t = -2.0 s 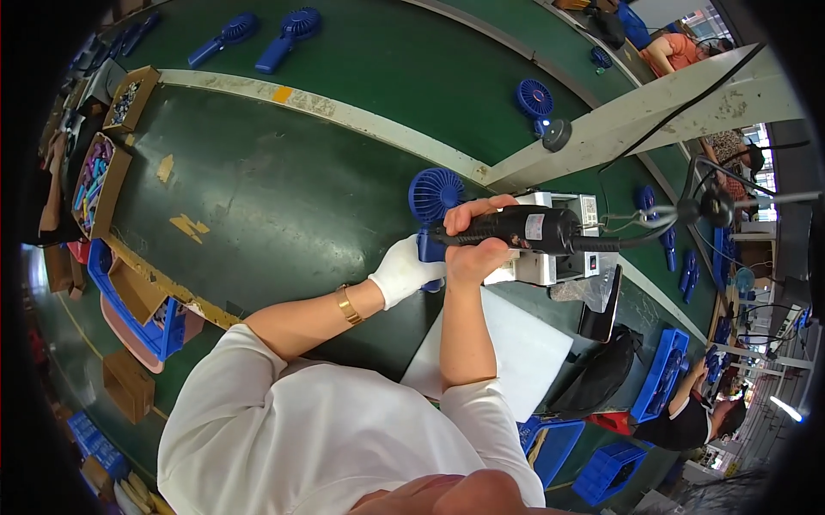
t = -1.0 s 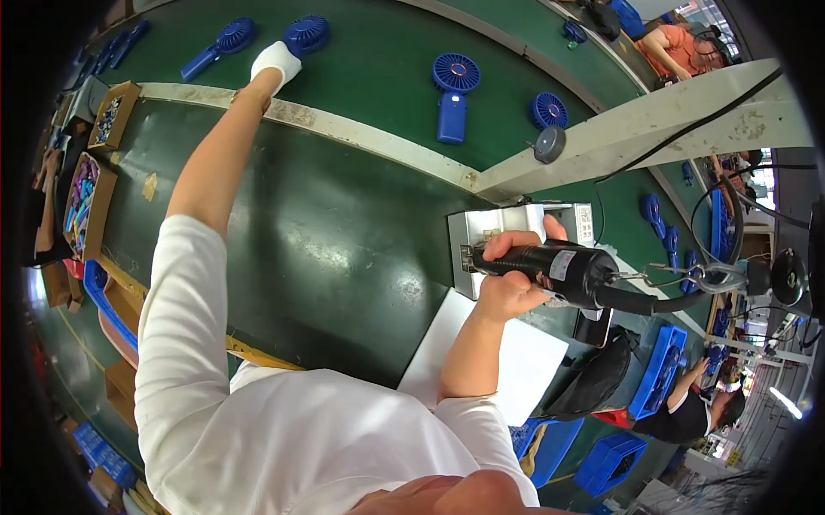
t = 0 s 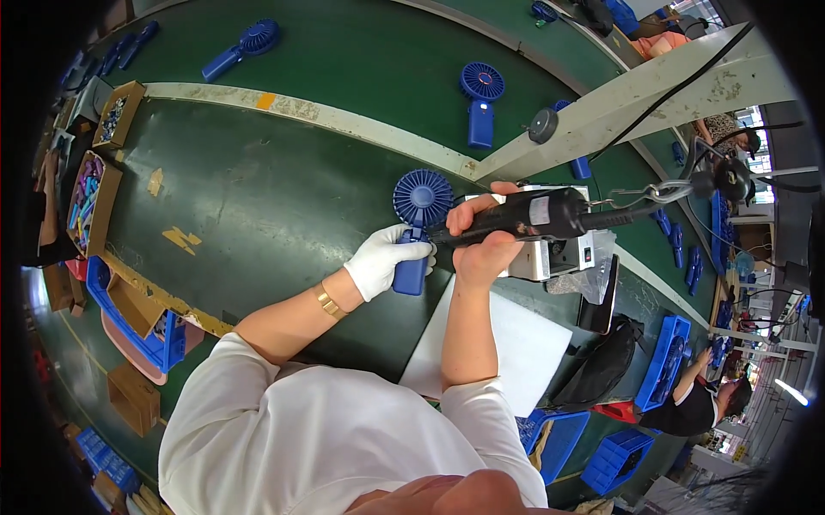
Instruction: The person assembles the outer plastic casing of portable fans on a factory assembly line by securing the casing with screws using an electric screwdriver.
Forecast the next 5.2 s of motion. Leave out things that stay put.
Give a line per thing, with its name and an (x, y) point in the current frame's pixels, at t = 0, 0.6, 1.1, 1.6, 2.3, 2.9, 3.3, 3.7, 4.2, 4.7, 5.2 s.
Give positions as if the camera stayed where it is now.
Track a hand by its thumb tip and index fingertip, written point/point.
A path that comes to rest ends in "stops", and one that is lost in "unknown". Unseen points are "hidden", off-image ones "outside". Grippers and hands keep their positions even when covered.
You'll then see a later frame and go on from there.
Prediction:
black electric screwdriver: (518, 218) (485, 223) (548, 234) (516, 227) (497, 226) (538, 235) (539, 232) (534, 224) (485, 225) (505, 241) (541, 221)
blue handheld fan: (418, 224) (427, 227) (418, 227) (410, 224) (406, 226) (539, 106) stops
blue handheld fan: (245, 46) (245, 46) (245, 46) (245, 46) (245, 46) (323, 50) (427, 192) (411, 230) (415, 227) (436, 240) (438, 239)
left hand: (426, 247)/(427, 240) (423, 246)/(422, 238) (436, 270)/(430, 247) (439, 272)/(433, 259) (440, 266)/(432, 252) (302, 68)/(302, 55) (409, 218)/(401, 207) (428, 250)/(426, 245) (421, 249)/(422, 240) (420, 251)/(420, 241) (432, 270)/(424, 245)
right hand: (504, 248)/(493, 182) (426, 254)/(460, 200) (515, 236)/(532, 195) (498, 258)/(491, 184) (477, 254)/(471, 189) (489, 248)/(527, 190) (500, 250)/(518, 196) (526, 259)/(510, 185) (445, 249)/(454, 197) (441, 247)/(476, 202) (488, 230)/(508, 193)

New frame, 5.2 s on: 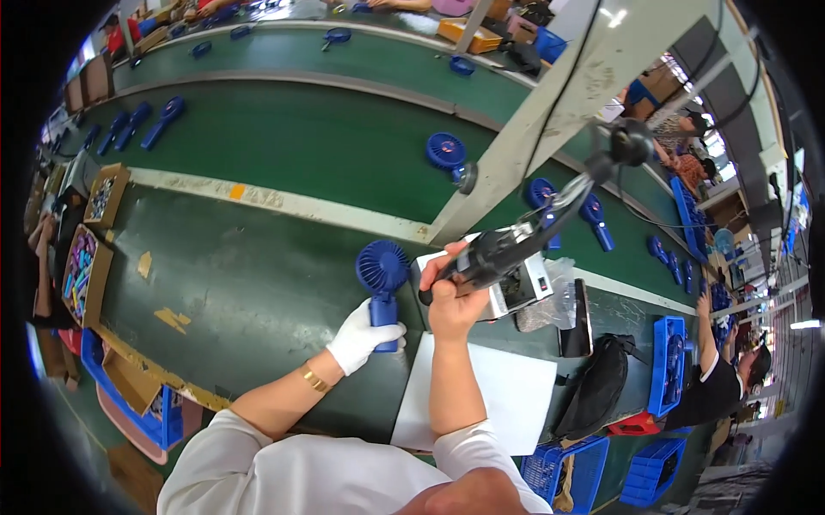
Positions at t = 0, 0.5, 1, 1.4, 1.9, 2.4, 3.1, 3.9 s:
black electric screwdriver: (483, 261) (461, 270) (442, 272) (454, 272) (471, 254) (468, 236) (467, 243) (466, 246)
blue handheld fan: (383, 291) (370, 284) (374, 284) (363, 296) (332, 153) stops
left hand: (402, 330)/(392, 309) (405, 329)/(396, 318) (406, 326)/(394, 314) (400, 324)/(394, 308) (345, 227)/(330, 200) (326, 255)/(316, 231) (331, 239)/(321, 217) (400, 312)/(404, 286)
right hand: (434, 279)/(451, 245) (452, 299)/(435, 239) (426, 301)/(415, 250) (445, 296)/(436, 245) (446, 250)/(460, 225) (448, 228)/(457, 205) (448, 233)/(459, 211) (431, 249)/(448, 226)

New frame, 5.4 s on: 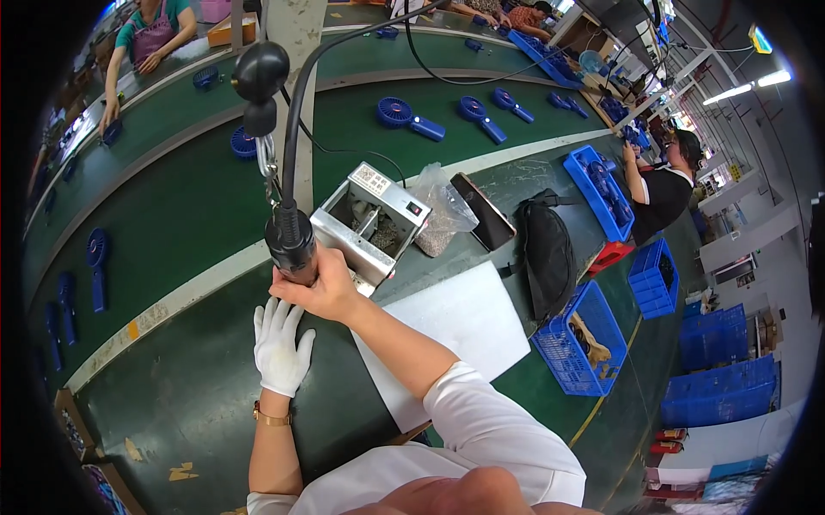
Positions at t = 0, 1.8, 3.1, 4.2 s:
black electric screwdriver: (291, 242) hidden hidden (339, 242)
right hand: (272, 292)/(281, 249) (305, 227)/(301, 219) (316, 239)/(311, 232) (312, 262)/(323, 205)

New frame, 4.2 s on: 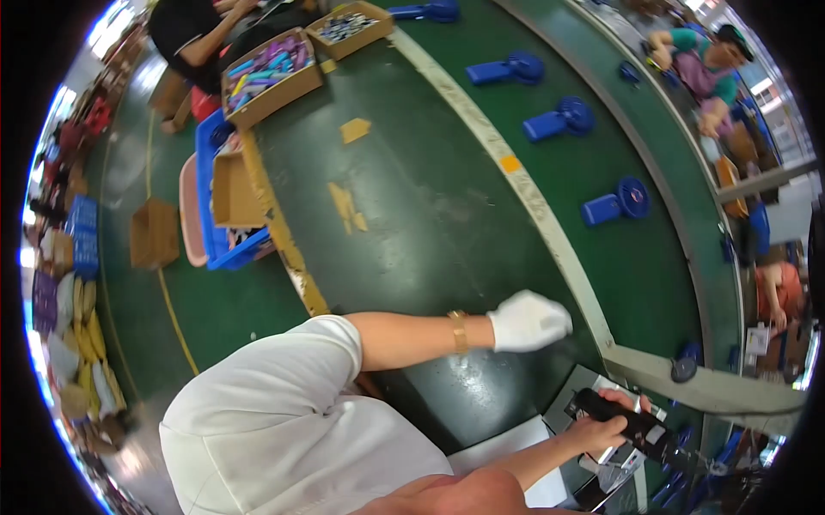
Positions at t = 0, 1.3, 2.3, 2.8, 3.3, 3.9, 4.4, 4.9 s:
black electric screwdriver: (628, 426) (642, 440) (605, 392) (642, 441) (626, 427) (630, 469) (650, 441) (639, 434)
blue handheld fan: (619, 202) (587, 400) (583, 401) (583, 399) (574, 391) (588, 375) (647, 344) (647, 344)
blue handheld fan: (508, 70) (508, 70) (508, 70) (508, 70) (508, 70) (508, 70) (525, 177) (526, 339)
left hand: (562, 332)/(562, 330) (538, 383)/(541, 371) (539, 376)/(542, 368) (533, 404)/(541, 380) (531, 406)/(531, 390) (549, 382)/(552, 359) (586, 199)/(583, 179) (539, 387)/(543, 378)
right hand: (623, 418)/(647, 396) (626, 425)/(647, 408) (573, 376)/(603, 367) (632, 421)/(652, 411) (609, 438)/(630, 385) (618, 471)/(653, 424) (634, 456)/(664, 404) (635, 462)/(651, 391)

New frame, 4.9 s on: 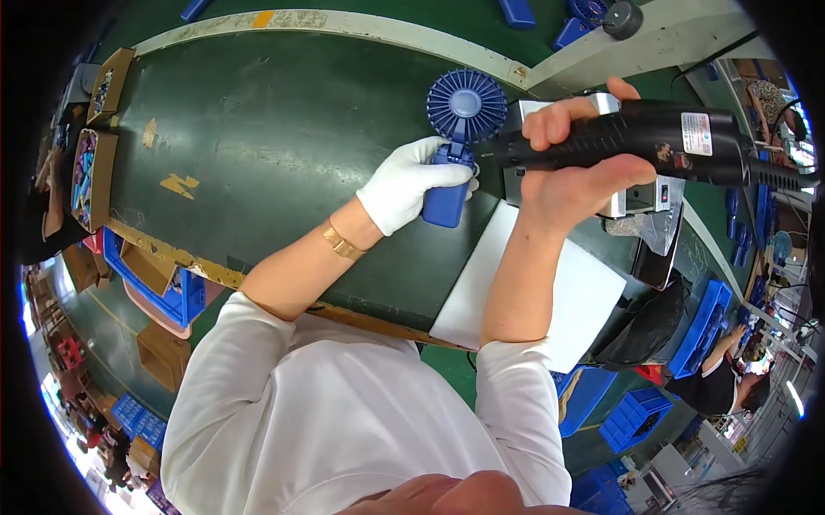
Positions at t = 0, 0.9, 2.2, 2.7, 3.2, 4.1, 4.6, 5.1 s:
black electric screwdriver: (632, 140) (544, 124) (562, 141) (548, 134) (639, 161) (636, 151) (592, 139) (576, 137)
blue handheld fan: (458, 142) (413, 135) (424, 139) (430, 138) outside stops
blue handheld fan: (196, 8) hidden hidden hidden hidden (426, 137) (426, 135) (418, 132)
left hand: (465, 172)/(467, 159) (465, 162)/(462, 158) (482, 200)/(469, 181) (482, 196)/(471, 179) outside (467, 178)/(464, 167) stops
right hand: (657, 186)/(601, 75) (519, 170)/(509, 77) (622, 209)/(573, 86) (595, 199)/(554, 87) (654, 204)/(650, 113) (660, 182)/(645, 109) (644, 203)/(587, 88) (614, 218)/(571, 87)

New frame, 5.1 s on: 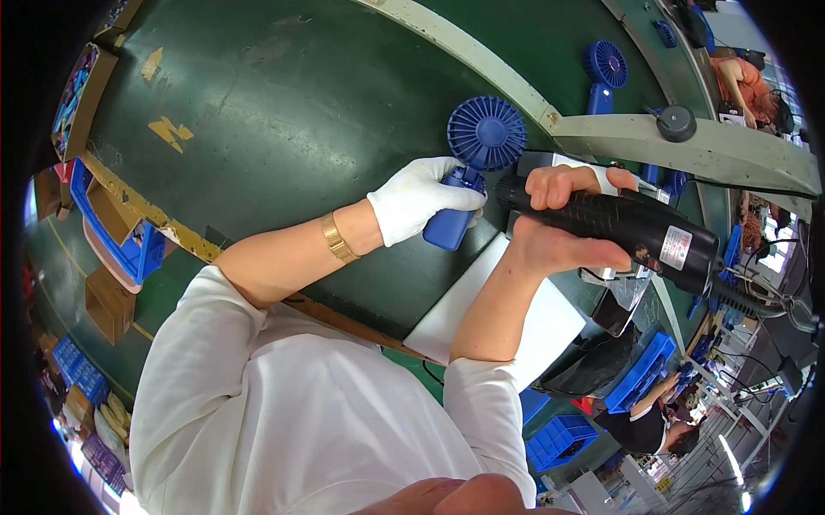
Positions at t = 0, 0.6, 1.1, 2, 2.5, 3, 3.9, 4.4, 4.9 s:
black electric screwdriver: (619, 225) (581, 221) (658, 250) (592, 215) (634, 240) (650, 177) stops
blue handheld fan: (474, 165) (470, 164) (482, 168) (484, 169) (496, 81) hidden hidden hidden hidden
left hand: (478, 201)/(476, 188) (475, 195)/(473, 185) (482, 227)/(482, 196) (482, 230)/(468, 211) (503, 153)/(486, 100) (490, 156)/(504, 131) (483, 153)/(496, 132) (491, 153)/(505, 128) (482, 148)/(496, 125)
right hand: (622, 295)/(614, 165) (530, 258)/(539, 141) (664, 275)/(664, 192) (593, 269)/(581, 154) (641, 283)/(640, 175) (553, 505)/(546, 482) (557, 489)/(563, 480) (491, 481)/(511, 468) (491, 479)/(498, 472)

